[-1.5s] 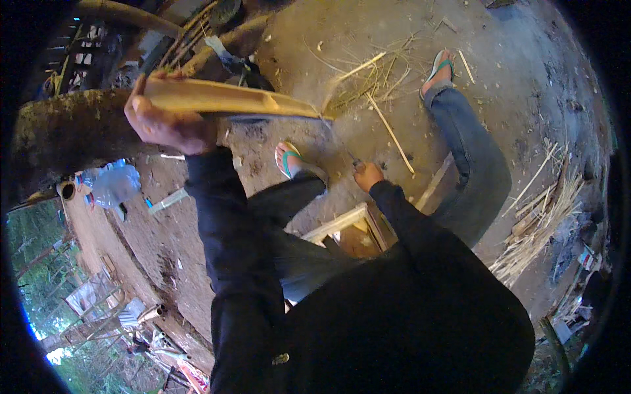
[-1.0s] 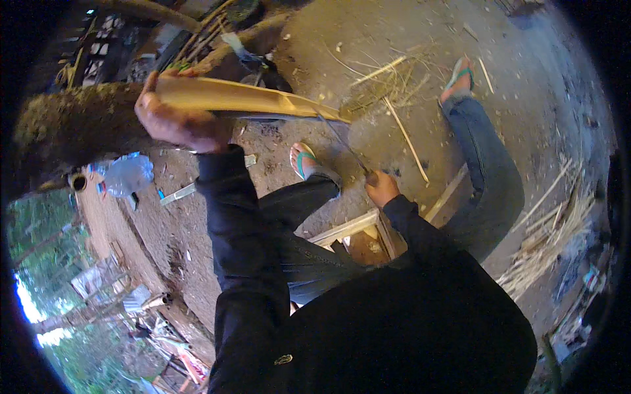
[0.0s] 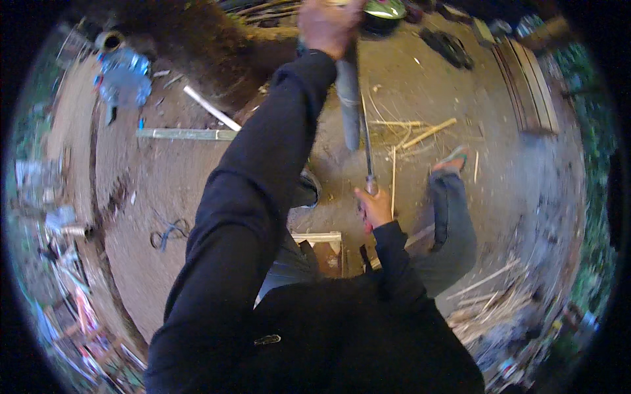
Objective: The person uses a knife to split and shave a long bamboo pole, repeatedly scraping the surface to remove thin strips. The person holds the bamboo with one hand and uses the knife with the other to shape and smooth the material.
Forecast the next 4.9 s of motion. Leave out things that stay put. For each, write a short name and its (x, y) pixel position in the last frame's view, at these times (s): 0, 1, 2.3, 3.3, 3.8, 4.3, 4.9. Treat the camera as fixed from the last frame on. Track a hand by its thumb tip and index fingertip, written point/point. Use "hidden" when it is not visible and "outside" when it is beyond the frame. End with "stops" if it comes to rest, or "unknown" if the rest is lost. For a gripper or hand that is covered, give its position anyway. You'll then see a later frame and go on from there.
split bamboo pole: (348, 87) (333, 94) (331, 106) (326, 109) (331, 109) (329, 110) (335, 110)
long-bladed knife: (368, 153) (361, 174) (362, 174) (353, 164) (340, 141) (323, 169) (365, 173)
left hand: outside (292, 7)/(272, 12) (273, 35)/(250, 40) (267, 40)/(241, 44) (274, 41)/(244, 45) (269, 45)/(241, 47) (271, 44)/(245, 35)
right hand: (357, 192)/(361, 199) (352, 198)/(354, 204) (355, 196)/(355, 194) (340, 200)/(345, 195) (339, 194)/(342, 190) (340, 197)/(342, 193) (359, 198)/(365, 197)

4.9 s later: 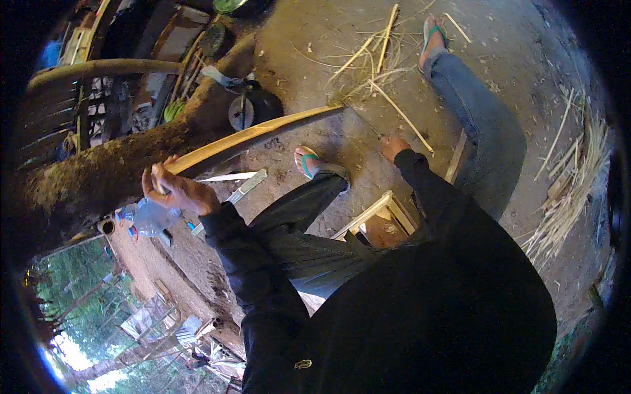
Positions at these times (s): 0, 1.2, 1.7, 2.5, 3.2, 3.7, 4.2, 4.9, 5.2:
split bamboo pole: (251, 136) (347, 142) (252, 145) (246, 145) (256, 177) (255, 174) (256, 166) stops
long-bladed knife: (368, 123) (337, 130) (362, 138) (359, 131) (320, 177) (323, 164) (330, 122) (349, 126) (304, 137)
left hand: (155, 170)/(147, 172) (363, 219)/(354, 196) (200, 190)/(200, 184) (182, 186)/(181, 175) (203, 216)/(200, 204) (201, 219)/(198, 209) (188, 216)/(182, 206) (183, 213)/(181, 206) (188, 213)/(187, 205)
right hand: (381, 150)/(388, 142) (340, 139)/(341, 149) (379, 151)/(393, 142) (375, 147)/(379, 156) (340, 191)/(337, 173) (345, 181)/(341, 166) (362, 155)/(363, 145) (361, 148)/(363, 142) (338, 173)/(340, 163)

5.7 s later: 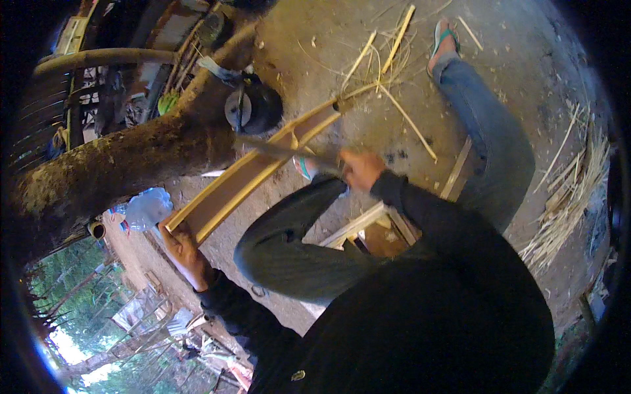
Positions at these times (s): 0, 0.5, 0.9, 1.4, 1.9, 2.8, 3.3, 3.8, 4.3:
split bamboo pole: (251, 170) (250, 163) (250, 159) (254, 155) (249, 155) (246, 137) (248, 145) stops
long-bladed knife: (296, 155) (334, 120) (368, 115) (269, 174) (317, 129) (341, 130) (283, 160) (287, 142) (355, 121)
left hand: (181, 228)/(171, 215) (169, 217)/(166, 209) (174, 216)/(167, 176) (170, 205)/(183, 190) (168, 206)/(179, 197) (145, 190)/(158, 172) (159, 213)/(171, 201) (162, 215)/(172, 200) (158, 208)/(167, 197)
right hand: (349, 161)/(350, 151) (367, 145)/(369, 140) (380, 141)/(388, 144) (336, 205)/(339, 191) (353, 176)/(352, 158) (362, 146)/(364, 143) (336, 177)/(336, 167) (341, 171)/(340, 160) (366, 144)/(370, 139)

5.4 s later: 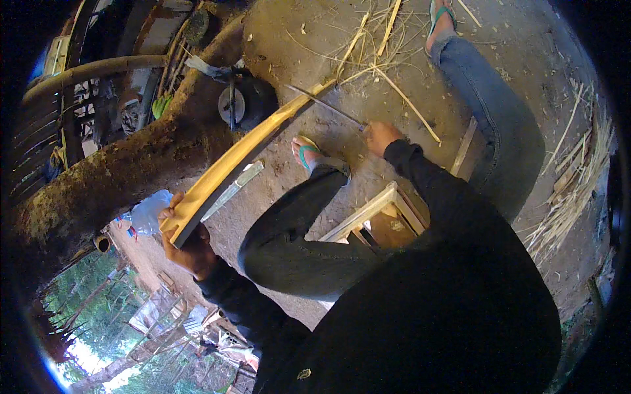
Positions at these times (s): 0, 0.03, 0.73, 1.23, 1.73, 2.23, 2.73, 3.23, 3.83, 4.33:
split bamboo pole: (242, 153) (241, 151) (242, 145) (241, 154) (247, 158) (249, 139) (242, 138) (243, 139) (245, 159) (247, 76)
long-bladed knife: (330, 107) (330, 106) (357, 105) (279, 163) (315, 133) (355, 119) (330, 123) (359, 111) (362, 87) (367, 123)
left hand: (162, 221)/(170, 207) (162, 221)/(169, 208) (161, 212)/(164, 199) (166, 220)/(168, 205) (177, 229)/(179, 208) (167, 220)/(168, 201) (151, 207)/(158, 192) (157, 211)/(165, 198) (171, 230)/(172, 214) (53, 207)/(73, 138)
right hand: (363, 147)/(364, 138) (363, 147)/(364, 138) (372, 132)/(375, 124) (343, 180)/(343, 167) (362, 167)/(360, 153) (370, 144)/(371, 132) (358, 147)/(358, 136) (368, 138)/(370, 129) (364, 130)/(376, 98) (306, 184)/(302, 135)

